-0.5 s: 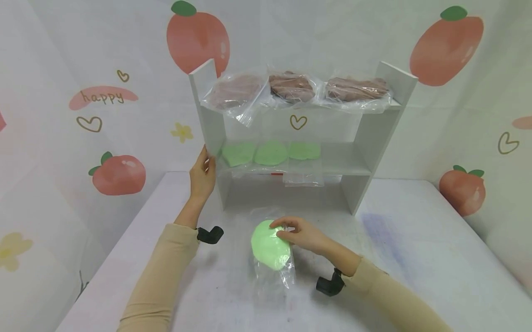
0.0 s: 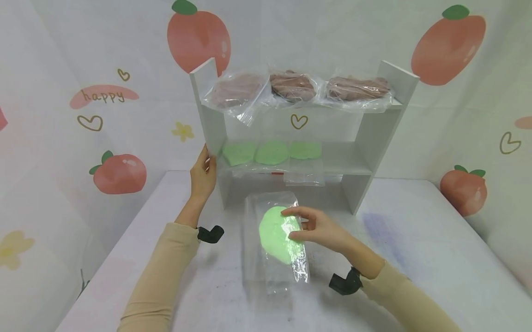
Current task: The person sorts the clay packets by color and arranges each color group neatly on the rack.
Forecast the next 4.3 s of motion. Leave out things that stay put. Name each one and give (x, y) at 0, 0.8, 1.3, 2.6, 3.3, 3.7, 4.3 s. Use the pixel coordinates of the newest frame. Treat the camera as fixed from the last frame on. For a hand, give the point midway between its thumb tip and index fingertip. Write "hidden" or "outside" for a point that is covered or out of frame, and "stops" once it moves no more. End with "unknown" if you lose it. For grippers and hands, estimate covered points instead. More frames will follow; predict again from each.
green clay packet in clear bag: (279, 235) (303, 211) (318, 193) (364, 173) (343, 168) (342, 165) (343, 159)
right hand: (282, 227) (310, 203) (327, 191) (368, 170) (345, 162) stops

